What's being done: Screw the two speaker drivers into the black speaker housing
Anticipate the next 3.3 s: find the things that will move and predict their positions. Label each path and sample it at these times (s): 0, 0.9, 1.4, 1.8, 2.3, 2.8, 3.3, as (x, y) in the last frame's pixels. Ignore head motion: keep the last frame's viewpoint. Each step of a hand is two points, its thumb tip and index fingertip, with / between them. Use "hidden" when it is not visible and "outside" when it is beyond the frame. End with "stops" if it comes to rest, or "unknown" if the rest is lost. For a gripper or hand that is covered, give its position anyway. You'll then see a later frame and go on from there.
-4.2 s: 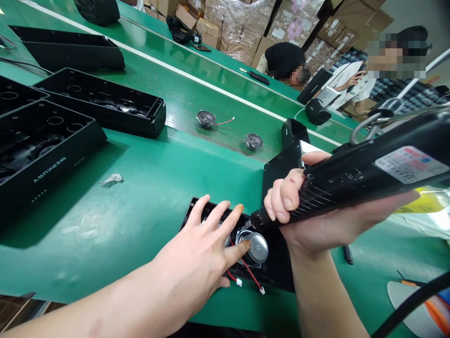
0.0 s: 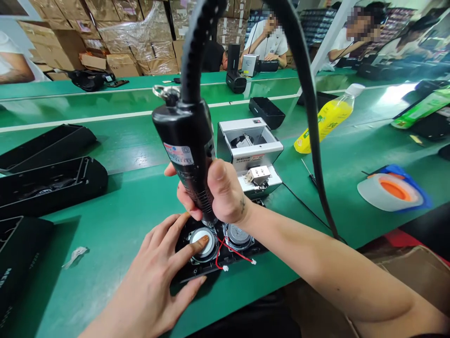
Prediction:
black electric screwdriver: (191, 160) hidden (356, 85) (368, 89) hidden (179, 164) (175, 170)
black speaker housing with two drivers: (214, 244) hidden hidden hidden (233, 264) (232, 267) (232, 268)

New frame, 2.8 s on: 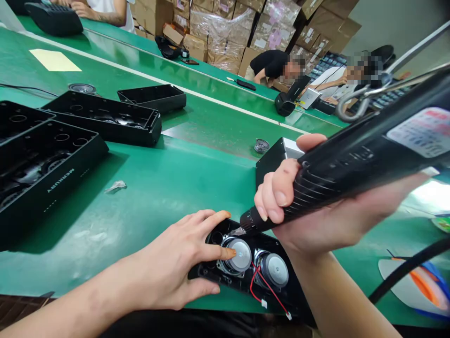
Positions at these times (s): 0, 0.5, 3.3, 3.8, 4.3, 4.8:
black electric screwdriver: (355, 160) (315, 161) outside hidden outside (399, 233)
black speaker housing with two drivers: (250, 268) (250, 268) hidden hidden (217, 231) (218, 232)

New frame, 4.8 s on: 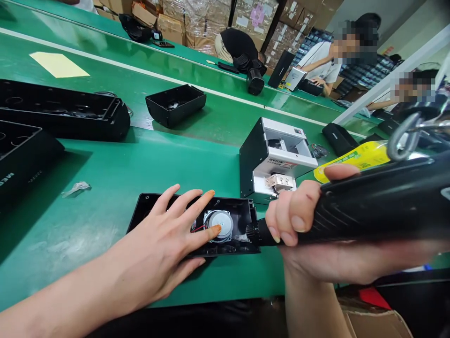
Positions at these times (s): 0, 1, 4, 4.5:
black electric screwdriver: (369, 207) (356, 217) outside (399, 142)
black speaker housing with two drivers: (195, 226) (197, 226) (187, 213) (186, 213)
left hand: (203, 253)/(219, 233) (208, 253)/(220, 231) (185, 217)/(208, 216) (172, 217)/(210, 214)

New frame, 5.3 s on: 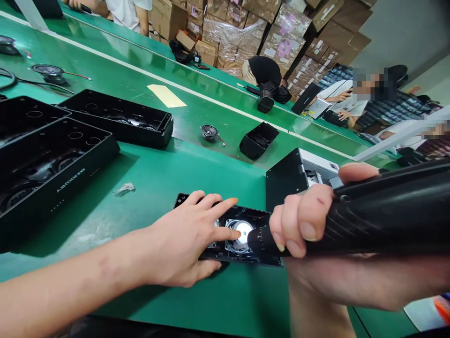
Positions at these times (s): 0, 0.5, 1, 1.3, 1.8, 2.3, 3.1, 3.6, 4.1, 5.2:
black electric screwdriver: (376, 214) (332, 215) (325, 213) (334, 219) (334, 229) (397, 256) (448, 263) outside (395, 287) (413, 319)
black speaker housing with two drivers: (225, 233) (225, 232) (225, 232) (226, 232) (228, 233) (223, 233) (213, 233) (220, 233) stops
left hand: (218, 263)/(240, 237) (218, 264)/(240, 238) (218, 265)/(240, 238) (219, 264)/(242, 237) (220, 266)/(241, 238) (219, 245)/(224, 253) (230, 254)/(228, 254) (247, 231)/(247, 244) (236, 305)/(244, 321) outside

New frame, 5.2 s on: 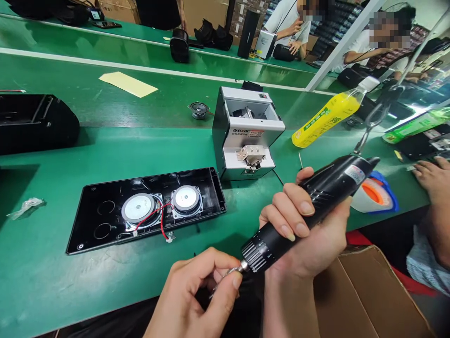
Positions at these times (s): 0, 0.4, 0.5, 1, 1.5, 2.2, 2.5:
black electric screwdriver: (309, 208) (307, 210) (306, 210) (302, 206) (306, 208) (300, 210) (297, 209)
left hand: (242, 272)/(244, 287) (244, 277)/(244, 294) (245, 277)/(243, 295) (243, 279)/(245, 291) (242, 291)/(253, 281) (233, 280)/(247, 293) (232, 281)/(245, 295)
right hand: (360, 191)/(313, 174) (353, 189)/(309, 175) (355, 189)/(309, 176) (362, 182)/(306, 170) (345, 180)/(314, 170) (334, 181)/(306, 169) (333, 182)/(303, 170)

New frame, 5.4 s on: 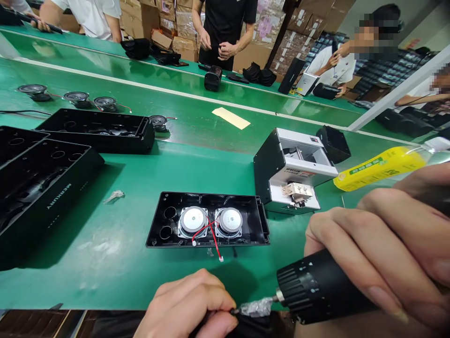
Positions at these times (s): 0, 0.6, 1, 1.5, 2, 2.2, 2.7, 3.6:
black electric screwdriver: hidden hidden hidden (308, 192) (274, 193) (270, 196) (261, 197) (250, 218)

